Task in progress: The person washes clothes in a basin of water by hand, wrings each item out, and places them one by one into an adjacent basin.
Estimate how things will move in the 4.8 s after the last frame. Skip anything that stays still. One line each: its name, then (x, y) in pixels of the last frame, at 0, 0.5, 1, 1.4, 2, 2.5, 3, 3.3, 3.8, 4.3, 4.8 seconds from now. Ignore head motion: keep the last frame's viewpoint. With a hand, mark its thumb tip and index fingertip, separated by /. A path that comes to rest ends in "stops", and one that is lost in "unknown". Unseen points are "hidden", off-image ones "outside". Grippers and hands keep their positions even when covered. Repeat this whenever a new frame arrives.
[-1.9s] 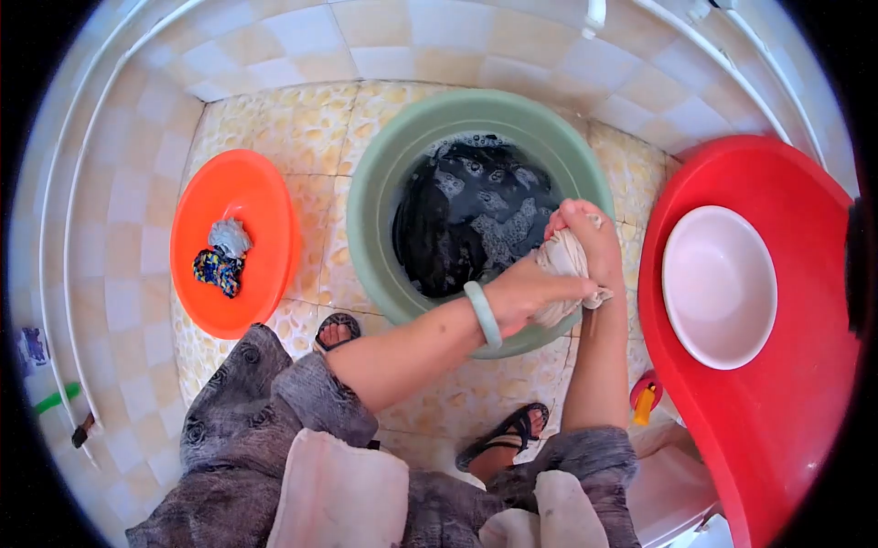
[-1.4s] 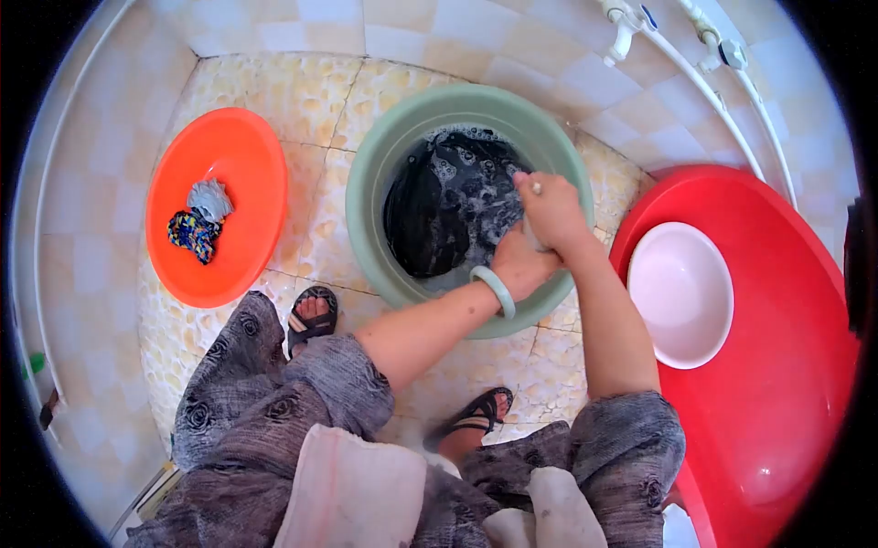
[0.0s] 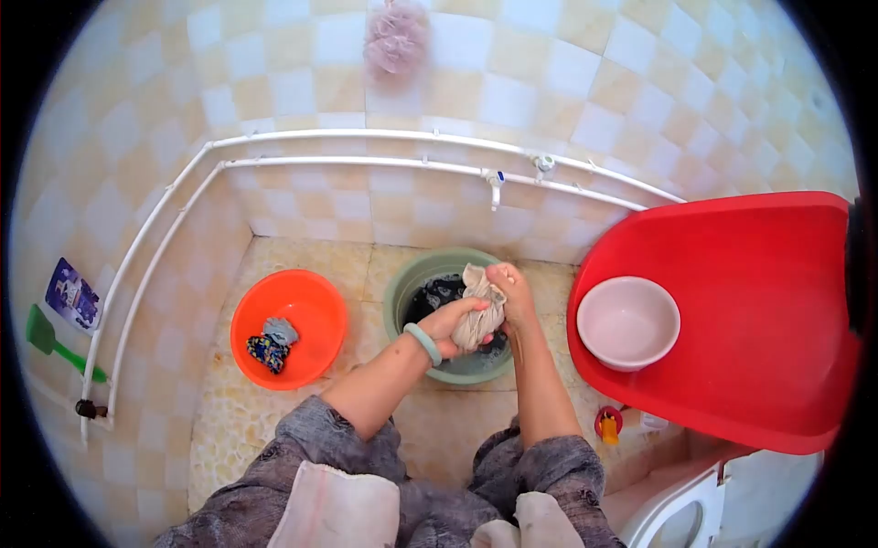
beige cloth: (479, 307) (498, 284) (489, 278) (489, 287) (489, 292) (489, 289) (489, 296) (492, 302) (288, 307) (280, 349) (280, 349)
black garment: (435, 297) (435, 297) (435, 297) (435, 297) (435, 297) (435, 297) (435, 297) (435, 297) (435, 297) (443, 310) (445, 278)
left hand: (487, 301)/(500, 305) (508, 304)/(473, 263) (490, 294)/(469, 277) (483, 304)/(465, 289) (476, 280)/(492, 283) (496, 325)/(497, 316) (491, 319)/(481, 305) (480, 326)/(470, 308) (315, 321)/(310, 309) (368, 305)/(368, 285) (416, 298)/(414, 320)
right hand: (495, 267)/(488, 267) (480, 248)/(480, 261) (468, 248)/(477, 256) (481, 263)/(480, 269) (488, 264)/(494, 251) (463, 270)/(464, 263) (479, 265)/(478, 275) (488, 283)/(489, 279) (487, 326)/(487, 327) (419, 350)/(426, 332) (447, 305)/(449, 288)

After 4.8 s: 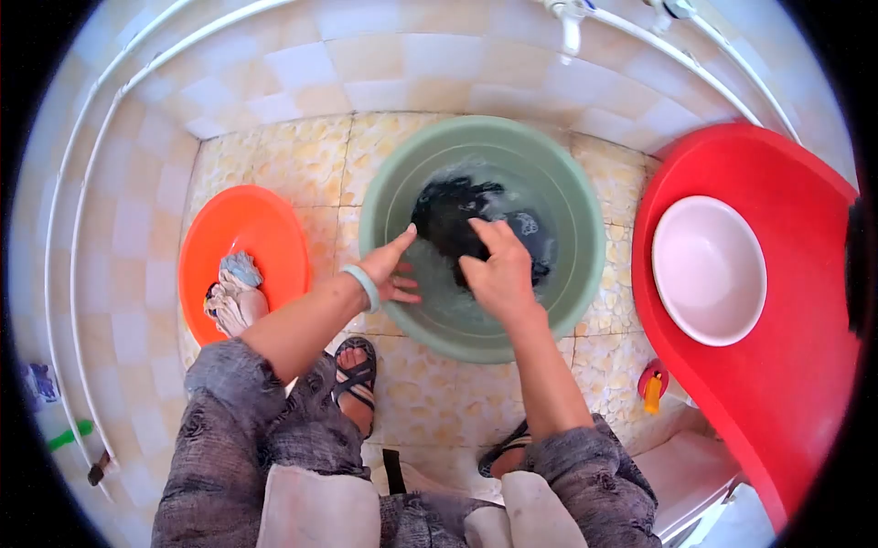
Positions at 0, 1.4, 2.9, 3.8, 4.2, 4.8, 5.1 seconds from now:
black garment: (464, 223) (469, 257) (474, 257) (477, 247) (473, 246) (485, 236) (474, 245)
left hand: (411, 224)/(413, 250) (434, 212)/(429, 192) (453, 237)/(465, 233) (444, 245)/(433, 215) (448, 193)/(475, 207) (452, 210)/(455, 207) (461, 247)/(443, 205)
right hand: (468, 257)/(472, 221) (498, 322)/(505, 288) (418, 297)/(436, 248) (503, 246)/(502, 219) (433, 319)/(427, 276) (500, 192)/(511, 187) (493, 248)/(492, 210)

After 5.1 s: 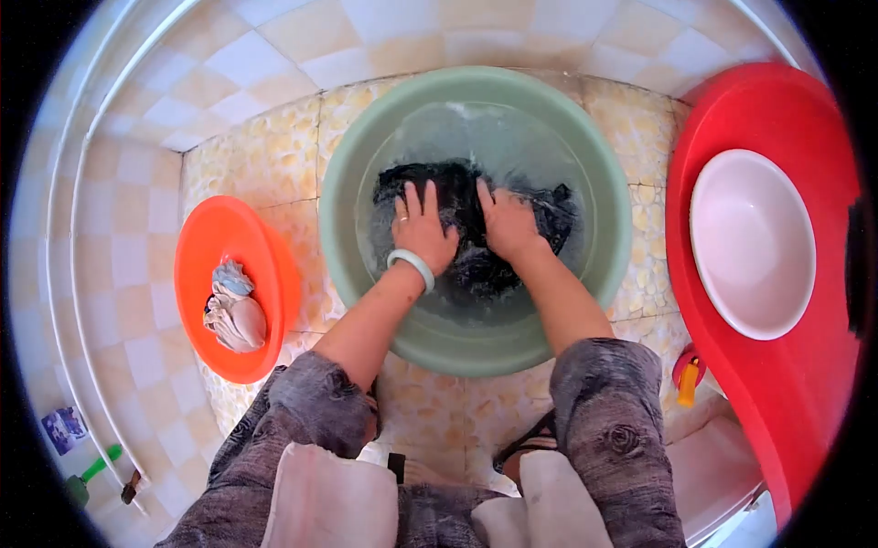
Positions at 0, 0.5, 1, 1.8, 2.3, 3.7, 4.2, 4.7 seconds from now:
black garment: (464, 229) (488, 219) (479, 158) (456, 163) (465, 249) (479, 241) (468, 227) (458, 219)
left hand: (451, 231)/(422, 184) (435, 216)/(422, 189) (454, 197)/(445, 164) (397, 158)/(399, 96) (438, 228)/(458, 194) (473, 229)/(453, 179) (443, 178)/(481, 188) (442, 202)/(465, 197)
right hand: (494, 226)/(486, 180) (512, 183)/(527, 148) (623, 84)/(616, 54) (508, 255)/(518, 214) (506, 244)/(493, 212) (508, 254)/(509, 221) (471, 294)/(461, 263) (465, 230)/(470, 222)

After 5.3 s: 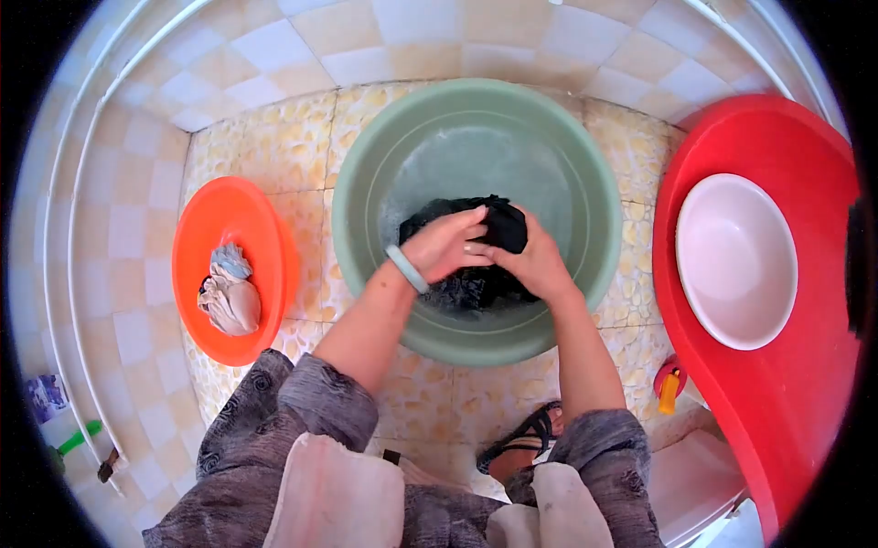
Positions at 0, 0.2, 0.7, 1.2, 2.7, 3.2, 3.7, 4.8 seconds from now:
black garment: (477, 247) (474, 248) (477, 251) (456, 251) (512, 246) (487, 242) (468, 256) (484, 240)
left hand: (482, 211)/(502, 215) (443, 212)/(435, 200) (459, 233)/(451, 206) (467, 231)/(480, 233) (475, 212)/(503, 184) (505, 201)/(517, 142) (444, 255)/(456, 224) (450, 190)/(463, 191)
right hand: (498, 246)/(521, 202) (506, 236)/(523, 198) (501, 231)/(511, 207) (412, 321)/(431, 280) (539, 240)/(544, 192) (533, 219)/(565, 152) (501, 256)/(492, 226) (523, 197)/(541, 208)

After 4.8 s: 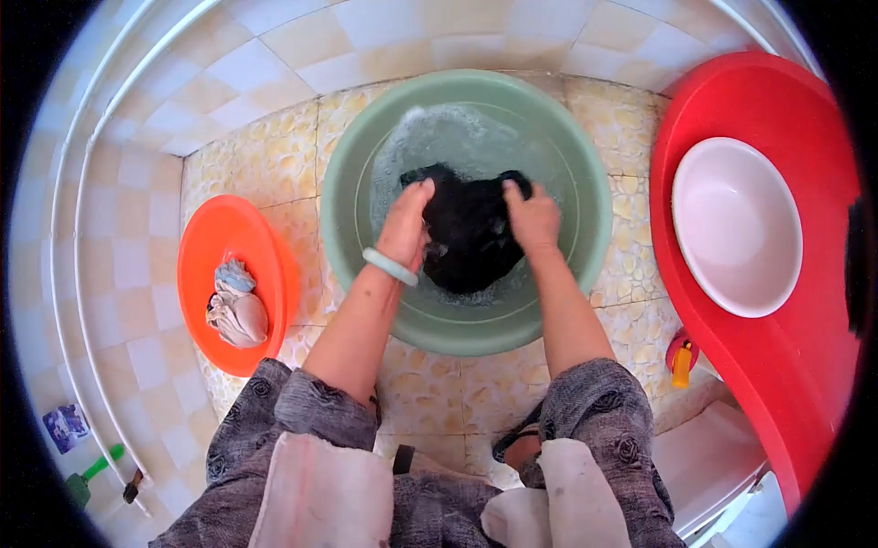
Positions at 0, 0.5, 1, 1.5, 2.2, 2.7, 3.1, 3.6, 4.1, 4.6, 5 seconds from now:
black garment: (471, 229) (457, 223) (485, 243) (439, 429) (427, 495) (446, 503) (443, 388) (233, 452) (475, 393) (452, 414) (457, 203)
left hand: (428, 184)/(444, 183) (445, 236)/(443, 201) (420, 223)/(416, 199) (264, 233)/(319, 166) (456, 470)/(423, 283) outside (458, 487)/(408, 122) (182, 251)/(304, 218) (460, 204)/(504, 215) (449, 221)/(474, 234) (468, 243)/(478, 233)
right hand: (507, 182)/(528, 191) (507, 240)/(504, 210) (520, 210)/(517, 144) unknown

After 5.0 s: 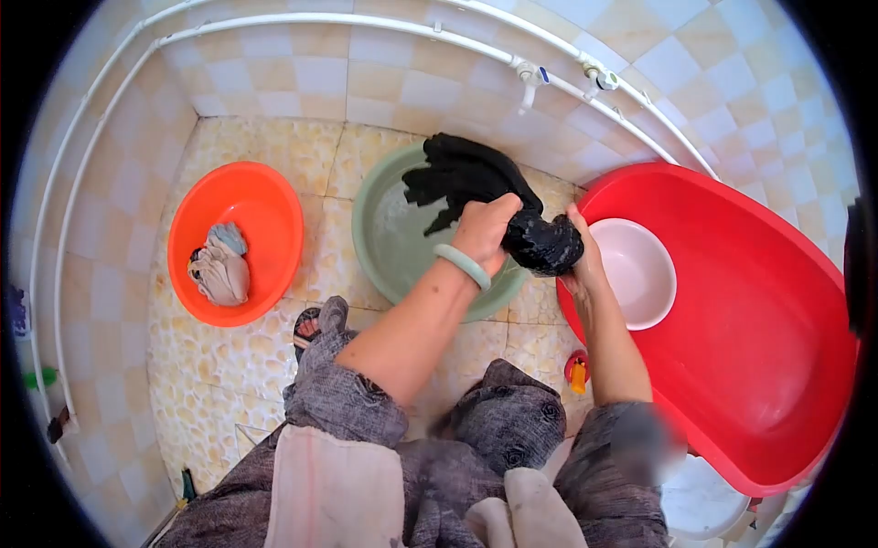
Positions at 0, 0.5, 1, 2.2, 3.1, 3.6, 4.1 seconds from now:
black garment: (505, 199) (516, 190) (512, 237) (504, 178) (495, 238) (458, 253) (513, 218)
left hand: (519, 204)/(522, 202) (536, 232)/(544, 213) (496, 197)/(497, 196) (527, 214)/(525, 205) (489, 181)/(498, 195) (506, 193)/(521, 211) (515, 173)/(529, 197)
right hand: (570, 207)/(551, 220) (518, 254)/(506, 233) (616, 285)/(592, 223) (516, 216)/(498, 224) (518, 296)/(560, 217) (457, 284)/(448, 237) (486, 352)/(471, 344)

